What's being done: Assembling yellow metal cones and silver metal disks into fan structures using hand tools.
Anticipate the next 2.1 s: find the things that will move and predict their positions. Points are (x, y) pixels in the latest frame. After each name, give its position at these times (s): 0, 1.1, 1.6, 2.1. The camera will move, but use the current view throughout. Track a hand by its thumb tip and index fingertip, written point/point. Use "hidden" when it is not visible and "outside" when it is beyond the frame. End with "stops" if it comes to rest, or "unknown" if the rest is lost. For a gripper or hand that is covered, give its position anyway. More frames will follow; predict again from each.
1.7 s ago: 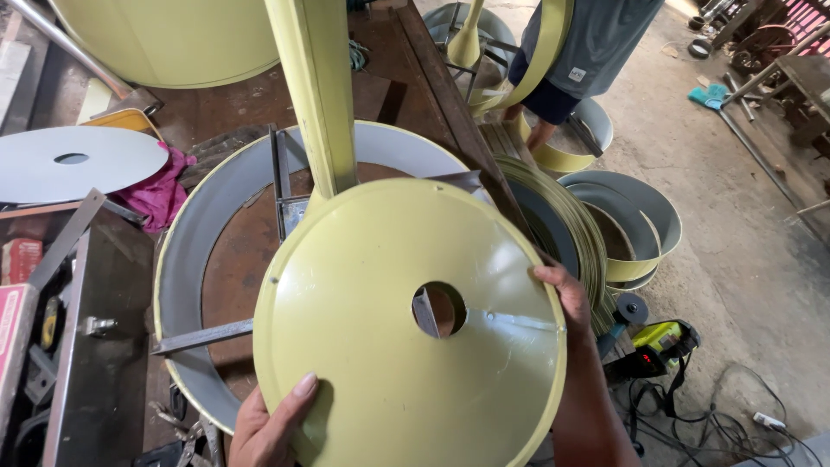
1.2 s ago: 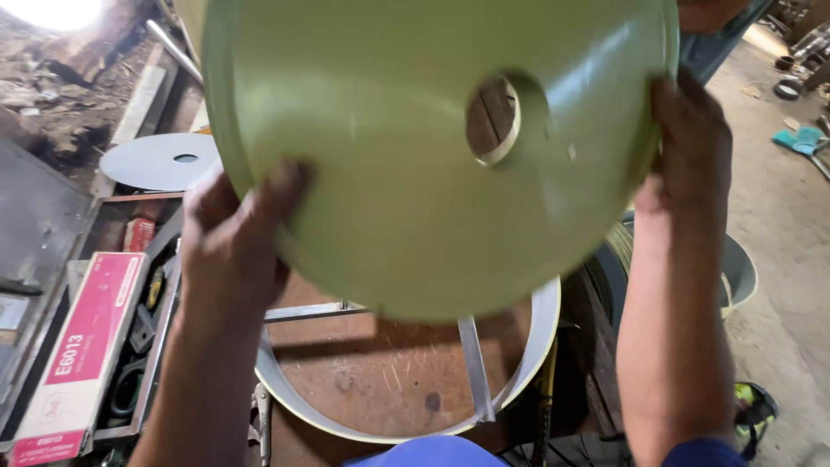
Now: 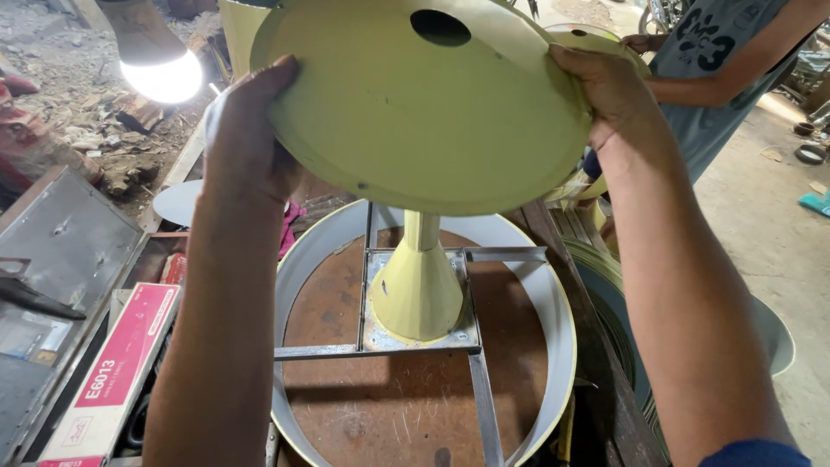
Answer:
shallow yellow metal cone with center hole: (431, 97) (434, 120) (421, 117) hidden
left hand: (280, 60)/(301, 58) (279, 96)/(267, 58) (276, 92)/(305, 90) (293, 147)/(314, 136)
right hand: (561, 47)/(542, 51) (558, 65)/(546, 57) (548, 66)/(528, 59) unknown

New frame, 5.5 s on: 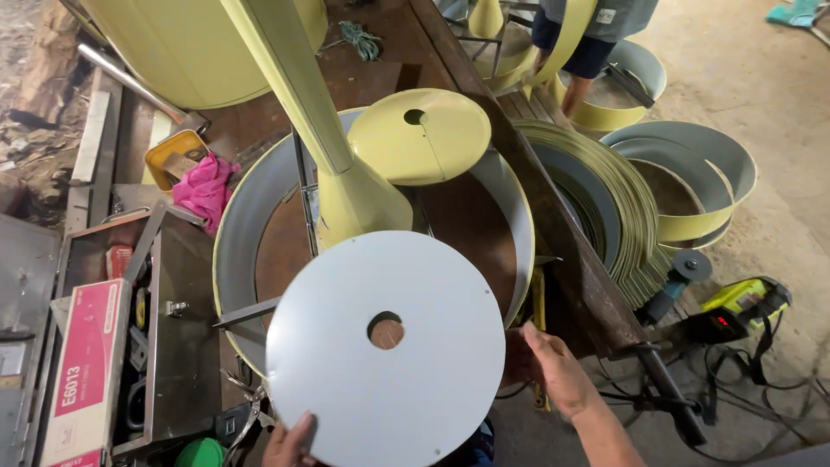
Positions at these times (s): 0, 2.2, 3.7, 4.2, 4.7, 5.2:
flat silver metal disk with center hole: (385, 345) (384, 354) (367, 349) stops
pliers with yellow and gray handles: hidden hidden (437, 379) (436, 384) (431, 420) (418, 394)
left hand: (302, 418)/(298, 409) (357, 409)/(329, 387) (430, 412)/(421, 370) (429, 406)/(424, 374) (410, 425)/(414, 399) (413, 424)/(400, 391)
right hand: (528, 324)/(505, 342) (529, 292)/(551, 291) (436, 396)/(443, 382) (446, 384)/(439, 372) (438, 452)/(438, 413) (435, 392)/(440, 360)

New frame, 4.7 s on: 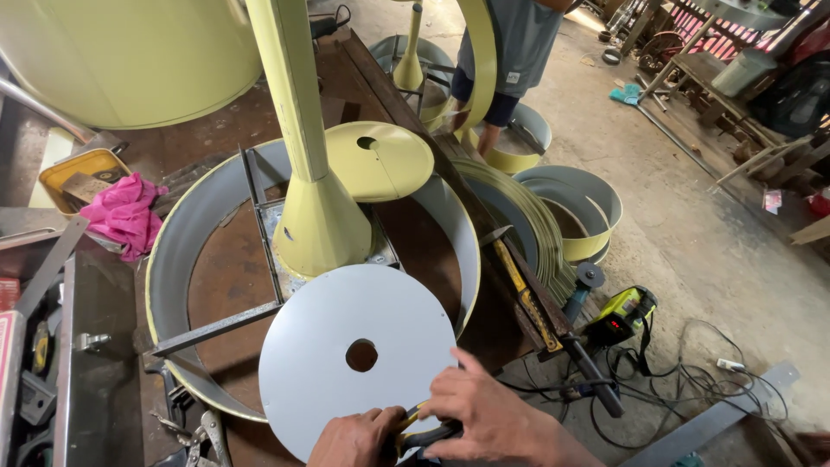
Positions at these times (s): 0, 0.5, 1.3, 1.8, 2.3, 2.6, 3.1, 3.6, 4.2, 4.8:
flat silver metal disk with center hole: (359, 361) (359, 361) (354, 337) (352, 336) (353, 335) (353, 335) (350, 340) (347, 348) (360, 332) (359, 332)
pliers with yellow and gray handles: (418, 428) (410, 395) (373, 300) (371, 302) (374, 307) (380, 294) (381, 304) (365, 327) (375, 294) (374, 297)
left hand: (393, 440)/(396, 412) (403, 430)/(391, 395) (379, 388)/(360, 357) (378, 387)/(358, 356) (378, 387)/(354, 354) (378, 386)/(354, 354) (377, 380)/(346, 348) (381, 364)/(360, 348) (368, 384)/(353, 354) (368, 383)/(352, 352)
right hand: (430, 453)/(428, 416) (429, 390)/(433, 360) (388, 234)/(386, 259) (379, 233)/(377, 250) (383, 247)/(387, 227) (397, 239)/(398, 225) (401, 237)/(393, 233) (363, 271)/(369, 296) (393, 225)/(391, 251) (386, 226)/(383, 248)

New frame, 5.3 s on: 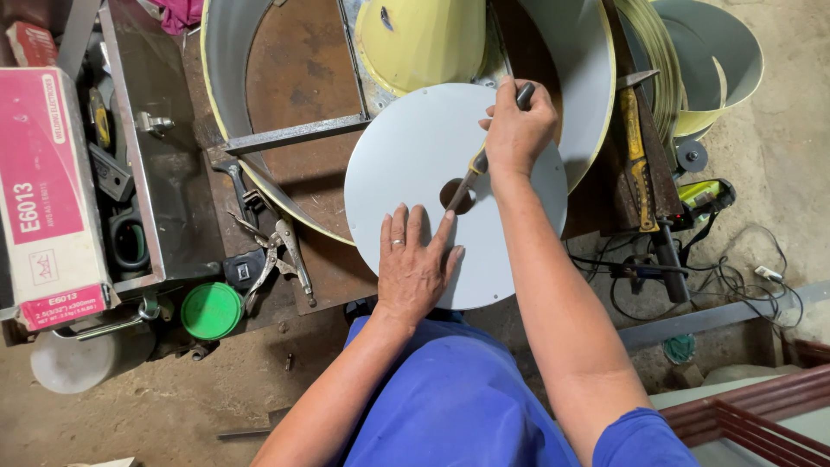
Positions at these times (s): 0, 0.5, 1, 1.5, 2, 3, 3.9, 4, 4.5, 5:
pliers with yellow and gray handles: (480, 161) (483, 158) (488, 154) (469, 181) (479, 168) (471, 177) (473, 152) (472, 154) (470, 154) (465, 172)
left hand: (459, 249)/(448, 212) (458, 250)/(446, 216) (460, 252)/(446, 218) (457, 255)/(442, 222) (460, 251)/(448, 220) (459, 247)/(450, 219) (456, 248)/(454, 219) (456, 248)/(454, 219) (457, 249)/(454, 221) (467, 265)/(454, 225)
right hand: (507, 79)/(502, 90) (511, 87)/(509, 83) (510, 94)/(508, 86) (506, 79)/(504, 94) (500, 99)/(518, 70) (489, 88)/(496, 82) (480, 94)/(487, 58) (478, 94)/(485, 59) (470, 90)/(476, 65) (466, 83)/(470, 77)

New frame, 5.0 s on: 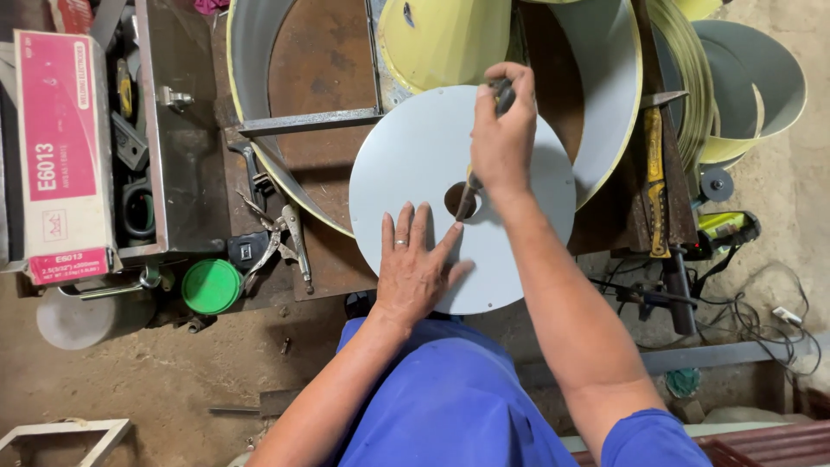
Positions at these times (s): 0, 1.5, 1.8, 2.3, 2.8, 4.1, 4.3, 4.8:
flat silver metal disk with center hole: (462, 200) (456, 212) (456, 205) (445, 207) (446, 205) (453, 211) stops
pliers with yellow and gray handles: (475, 175) (473, 174) (463, 191) (468, 167) (459, 170) (458, 189) (468, 169) (456, 204)
left hand: (468, 268)/(459, 228) (446, 330)/(470, 254) (436, 320)/(468, 250) (446, 324)/(466, 253) (445, 323)/(467, 251) (421, 331)/(463, 258) (453, 338)/(463, 259) (446, 330)/(465, 255)
right hand: (484, 85)/(489, 80) (479, 97)/(486, 74) (473, 91)/(475, 96) (478, 97)/(485, 72) (459, 81)/(455, 78) (462, 105)/(470, 91) (471, 113)/(483, 74) (473, 102)/(482, 105)

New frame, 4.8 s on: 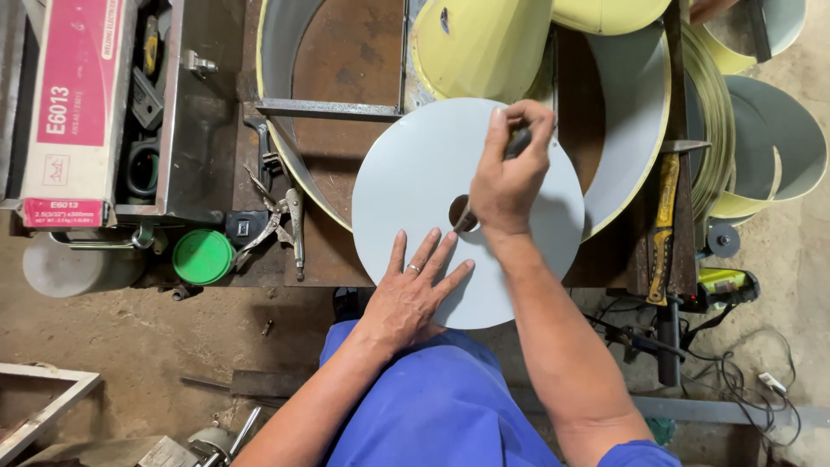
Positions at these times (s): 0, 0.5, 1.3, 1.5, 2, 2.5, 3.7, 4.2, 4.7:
flat silver metal disk with center hole: (468, 213) (454, 212) (459, 210) (458, 210) (458, 208) (450, 206) (449, 206) (468, 205) (464, 205)
pliers with yellow and gray handles: (472, 208) (480, 173) (493, 182) (490, 178) (478, 190) (480, 170) (477, 168) (495, 189) (497, 170)
left hand: (441, 332)/(472, 260) (444, 337)/(465, 261) (439, 335)/(464, 257) (444, 330)/(466, 255) (430, 324)/(458, 255) (441, 321)/(463, 254) (440, 326)/(463, 253) (415, 303)/(460, 250) (440, 330)/(470, 252)
right hand: (504, 110)/(511, 114) (490, 110)/(502, 84) (526, 112)/(539, 95) (515, 106)/(525, 87) (503, 112)/(506, 115) (489, 99)/(500, 75) (493, 95)/(496, 85) (548, 115)/(551, 115) (516, 107)/(531, 81)

